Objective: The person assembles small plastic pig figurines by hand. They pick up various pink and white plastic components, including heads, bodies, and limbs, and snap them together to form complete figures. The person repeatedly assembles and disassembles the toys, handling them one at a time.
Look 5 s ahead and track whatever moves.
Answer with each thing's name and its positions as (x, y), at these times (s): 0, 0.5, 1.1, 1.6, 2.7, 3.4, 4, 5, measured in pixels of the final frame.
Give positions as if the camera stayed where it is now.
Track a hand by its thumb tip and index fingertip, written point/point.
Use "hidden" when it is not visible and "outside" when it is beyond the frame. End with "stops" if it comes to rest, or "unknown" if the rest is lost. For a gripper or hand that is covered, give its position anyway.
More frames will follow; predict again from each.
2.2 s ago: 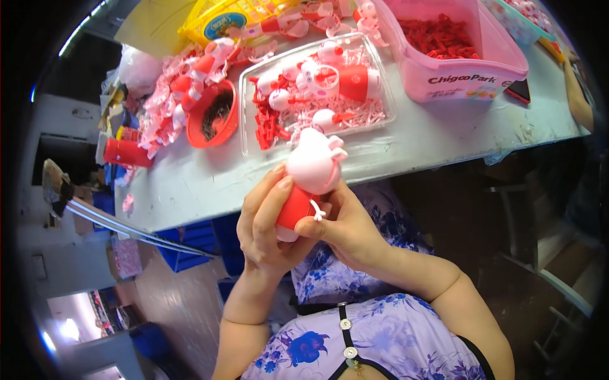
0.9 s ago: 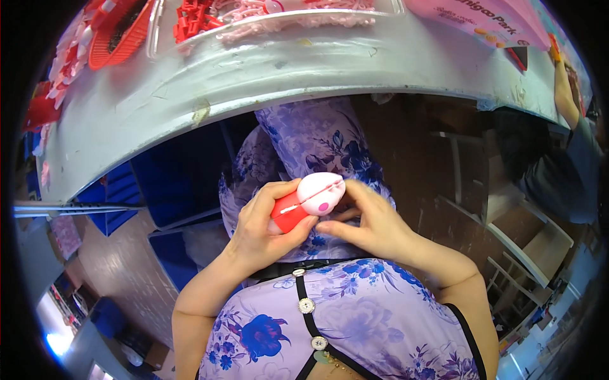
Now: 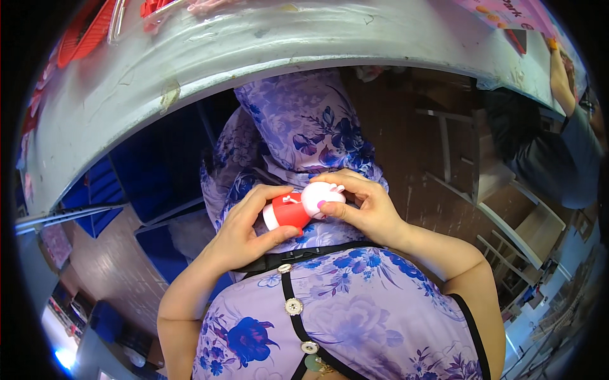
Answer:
pig figurine with face and arms: (303, 205) (307, 218) (315, 176) (331, 159) (338, 154) (333, 161) (332, 156) (335, 169)
left hand: (297, 233)/(289, 192) (303, 241)/(291, 207) (289, 195)/(290, 170) (326, 183)/(318, 160) (336, 200)/(328, 156) (333, 196)/(326, 157) (334, 203)/(322, 153) (333, 202)/(322, 162)
right hand: (324, 210)/(315, 182) (320, 228)/(312, 202) (349, 153)/(327, 127) (362, 125)/(331, 118) (370, 119)/(332, 110) (359, 132)/(326, 118) (331, 154)/(330, 106) (375, 134)/(331, 126)

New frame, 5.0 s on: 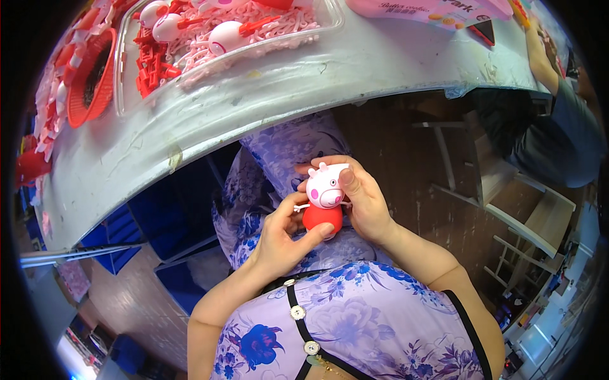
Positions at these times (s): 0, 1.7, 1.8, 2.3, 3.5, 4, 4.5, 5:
pig figurine with face and arms: (324, 201) (316, 188) (311, 178) (290, 177) (291, 180) (301, 184) (294, 176) (296, 175)
pink and red pig back shell: hidden (303, 185) (304, 177) (291, 182) (288, 181) (284, 179) (152, 10) (175, 30)
left hand: (328, 231)/(315, 196) (305, 231)/(317, 192) (302, 226)/(324, 194) (292, 228)/(318, 203) (296, 229)/(317, 188) (280, 219)/(300, 183) (112, 69)/(132, 5) (172, 150)/(180, 126)
right hand: (351, 167)/(316, 164) (317, 236)/(328, 144) (313, 220)/(319, 145) (300, 211)/(286, 193) (303, 200)/(286, 187) (299, 202)/(292, 212) (300, 205)/(291, 207) (302, 202)/(289, 198)

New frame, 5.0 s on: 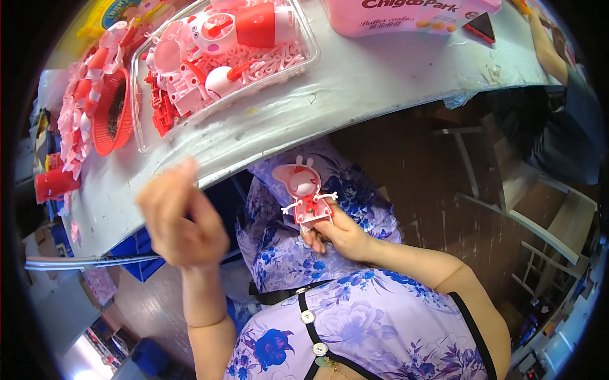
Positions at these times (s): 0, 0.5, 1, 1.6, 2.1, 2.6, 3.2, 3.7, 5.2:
pig figurine with face and arms: (306, 194) (307, 194) (305, 196) (303, 198) (315, 192) (326, 169) (303, 191) (308, 193) (305, 197)
left hand: (186, 181)/(189, 165) (305, 220)/(304, 209) (305, 219)/(303, 210) (297, 222)/(288, 199) (303, 216)/(293, 187) (314, 224)/(300, 209) (306, 223)/(299, 213) (297, 218)/(291, 200) (301, 228)/(295, 216)
right hand: (313, 219)/(301, 215) (312, 218)/(299, 214) (310, 220)/(300, 215) (311, 226)/(297, 213) (317, 225)/(307, 227) (328, 202)/(321, 181) (311, 217)/(300, 208) (314, 221)/(302, 215) (313, 224)/(301, 218)

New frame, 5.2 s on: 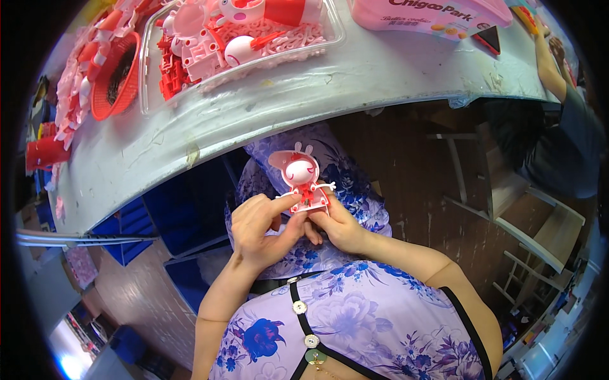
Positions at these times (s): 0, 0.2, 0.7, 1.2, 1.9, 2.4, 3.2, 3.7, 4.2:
pig figurine with face and arms: (304, 181) (304, 182) (303, 180) (299, 188) (301, 198) (313, 175) (310, 174) (306, 175) (305, 175)
left hand: (299, 211)/(296, 198) (286, 204)/(283, 191) (189, 163)/(188, 149) (266, 168)/(264, 165) (280, 166)/(279, 162) (290, 182)/(282, 158) (301, 207)/(294, 178) (215, 46)/(182, 61) (213, 46)/(175, 40)
right hand: (310, 209)/(298, 202) (308, 209)/(297, 204) (308, 209)/(297, 206) (307, 219)/(294, 199) (318, 226)/(280, 197) (330, 201)/(292, 172) (326, 202)/(291, 176) (323, 201)/(290, 172) (321, 200)/(288, 171)

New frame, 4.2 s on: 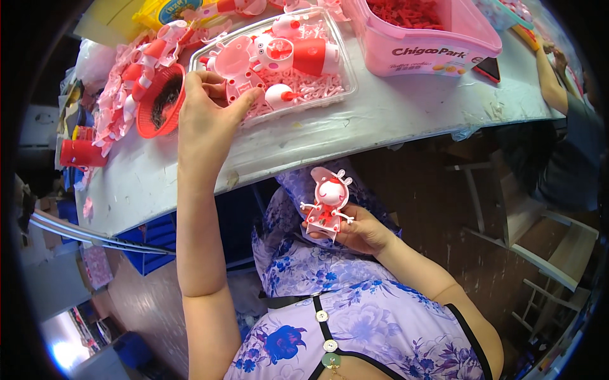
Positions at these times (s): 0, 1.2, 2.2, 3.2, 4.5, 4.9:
pig figurine with face and arms: (327, 203) (329, 203) (327, 213) (244, 177) (240, 175) (241, 171)
pink and red pig back shell: (237, 76) (147, 166) (174, 162) (193, 184) (192, 177) (188, 177)
left hand: (252, 88)/(220, 78) (140, 196)/(129, 188) (189, 175)/(165, 162) (214, 247)/(178, 188) (218, 240)/(173, 186) (211, 240)/(172, 188)
right hand: (340, 225)/(313, 200) (340, 224)/(315, 196) (345, 237)/(308, 208) (244, 222)/(238, 167) (237, 223)/(234, 165) (236, 221)/(237, 162)

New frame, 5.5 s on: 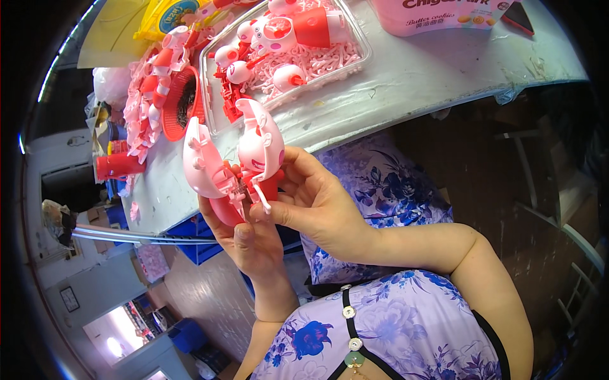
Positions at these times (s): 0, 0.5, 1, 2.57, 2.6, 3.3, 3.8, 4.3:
pig figurine with face and arms: (261, 160) (261, 157) (258, 164) hidden hidden (264, 158) (281, 154) (293, 162)
pink and red pig back shell: (210, 171) (208, 172) (201, 172) (211, 167) (211, 167) (223, 163) (252, 163) (270, 165)
left hand: (240, 230)/(200, 182) (237, 230)/(203, 181) (224, 231)/(209, 178) (234, 223)/(208, 179) (234, 223)/(209, 179) (249, 218)/(212, 170) (261, 210)/(220, 170) (282, 221)/(244, 173)

